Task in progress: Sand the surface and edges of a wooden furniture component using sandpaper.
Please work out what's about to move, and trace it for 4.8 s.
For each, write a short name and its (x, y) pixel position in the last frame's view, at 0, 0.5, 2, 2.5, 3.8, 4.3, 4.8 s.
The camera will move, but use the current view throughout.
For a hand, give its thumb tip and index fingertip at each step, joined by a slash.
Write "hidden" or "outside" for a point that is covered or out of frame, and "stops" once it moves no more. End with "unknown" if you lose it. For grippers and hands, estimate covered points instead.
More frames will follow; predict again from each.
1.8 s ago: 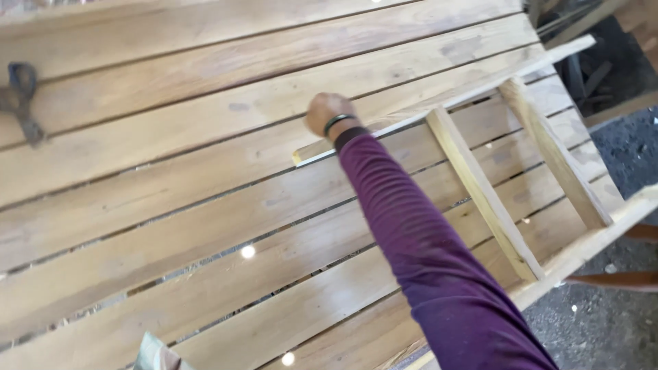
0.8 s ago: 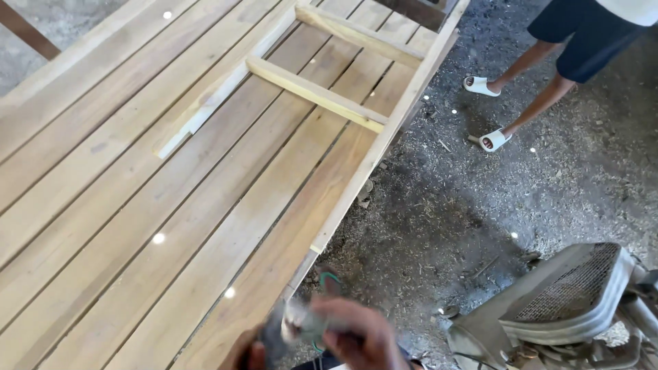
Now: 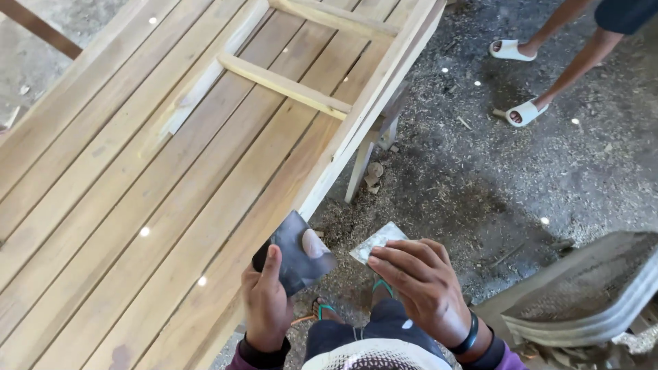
metal scraper with a blob of putty: (295, 254) (309, 227) (284, 200) (291, 185) hidden hidden (297, 192)
plain metal scraper: (378, 245) (364, 229) (371, 138) (427, 65) (418, 55) outside outside
left hand: (272, 250)/(291, 241) (284, 223)/(295, 226) (267, 190)/(278, 188) (274, 177)/(290, 173) unknown
right hand: (386, 279)/(371, 258) (370, 265)/(348, 244) (380, 132)/(376, 127) (437, 55)/(431, 56) (426, 44)/(419, 50) outside outside

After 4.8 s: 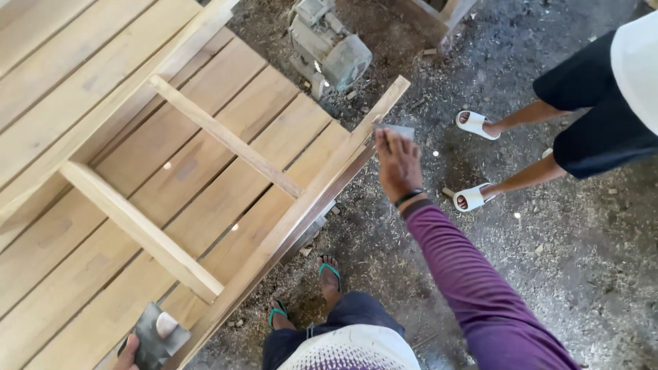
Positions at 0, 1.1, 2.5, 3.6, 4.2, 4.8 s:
metal scraper with a blob of putty: (158, 335) (144, 353) outside outside stops
plain metal scraper: (396, 136) (299, 265) outside outside outside outside
left hand: (134, 330)/(155, 318) (112, 363)/(122, 346) outside (104, 369)/outside (99, 368)/outside outside
right hand: (389, 154)/(377, 128) (321, 264)/(293, 264) outside outside outside/(193, 359) outside

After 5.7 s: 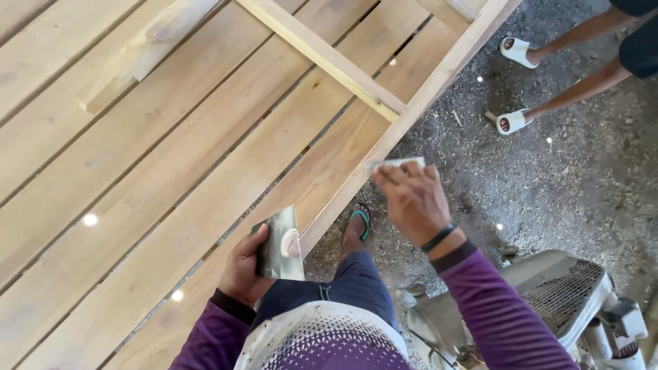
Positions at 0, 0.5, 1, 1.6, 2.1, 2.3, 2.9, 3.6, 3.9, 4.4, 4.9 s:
metal scraper with a blob of putty: (280, 247) (268, 245) (252, 246) (230, 253) (215, 246) (216, 239) (224, 232) (210, 248) (202, 257) (196, 259) (197, 253)
plain metal scraper: (398, 166) (395, 168) (362, 168) (378, 179) (389, 187) (383, 172) (361, 202) (387, 162) (402, 174) (374, 208) (381, 182)
left hand: (264, 227)/(285, 224) (249, 227)/(269, 223) (233, 231)/(255, 224) (210, 238)/(232, 230) (196, 228)/(216, 223) (197, 222)/(217, 220) (209, 213)/(228, 213) (187, 234)/(209, 234) (181, 244)/(201, 235) (174, 245)/(195, 239) (177, 236)/(199, 238)
right hand: (398, 184)/(379, 169) (403, 194)/(379, 176) (374, 187)/(361, 173) (392, 182)/(373, 169) (389, 194)/(399, 175) (375, 180)/(387, 162) (370, 196)/(366, 196) (400, 179)/(391, 161) (387, 197)/(384, 171) (381, 221)/(374, 197) (400, 168)/(391, 170)

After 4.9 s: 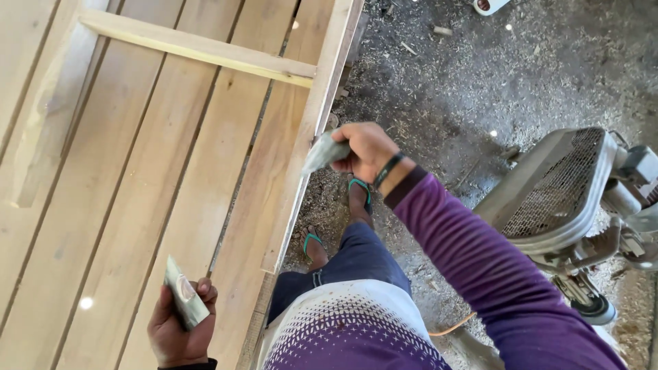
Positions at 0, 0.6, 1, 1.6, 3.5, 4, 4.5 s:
metal scraper with a blob of putty: (186, 294) (187, 289) (194, 285) (200, 257) outside outside outside
plain metal scraper: (326, 152) (354, 94) (374, 147) (402, 220) hidden hidden hidden
left hand: (159, 288)/(181, 280) (163, 282)/(182, 276) (167, 280)/(188, 271) (181, 283)/(177, 253) outside outside outside
right hand: (337, 130)/(330, 137) (358, 80)/(350, 81) (296, 173)/(297, 169) (421, 211)/(398, 202) unknown

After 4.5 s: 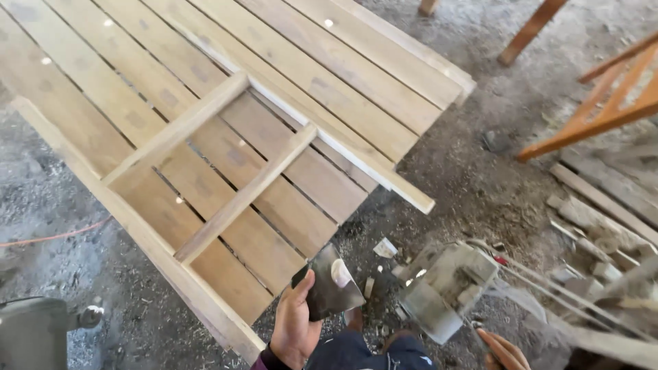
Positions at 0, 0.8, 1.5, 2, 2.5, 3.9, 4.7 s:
metal scraper with a blob of putty: (330, 284) (321, 222) (364, 129) (353, 185) (375, 199) (408, 220) (405, 217)
plain metal scraper: hidden (406, 125) (375, 73) (310, 94) (307, 108) hidden hidden
left hand: (306, 272)/(322, 266) (297, 225)/(305, 222) (358, 131)/(362, 125) (349, 201)/(351, 195) (372, 214)/(368, 211) (412, 238)/(404, 235) (407, 234)/(400, 230)

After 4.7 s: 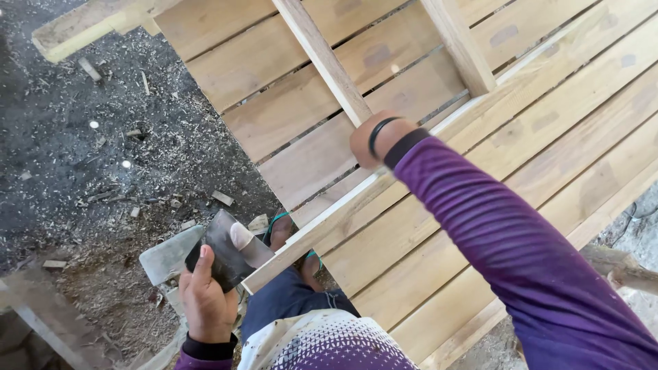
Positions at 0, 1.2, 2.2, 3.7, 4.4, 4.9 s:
metal scraper with a blob of putty: (229, 251) (216, 254) (192, 266) (179, 277) (176, 270) (181, 263)
plain metal scraper: hidden (350, 229) (339, 229) (313, 258) (387, 215) (371, 233)
left hand: (203, 247)/(213, 240) (189, 256)/(200, 244) (165, 270)/(175, 255) (152, 280)/(163, 262) (151, 270)/(165, 255) (155, 261)/(170, 246)
right hand: (373, 153)/(371, 151) (356, 254)/(330, 241) (336, 256)/(317, 239) (303, 284)/(290, 256) (382, 237)/(369, 216) (354, 252)/(350, 226)

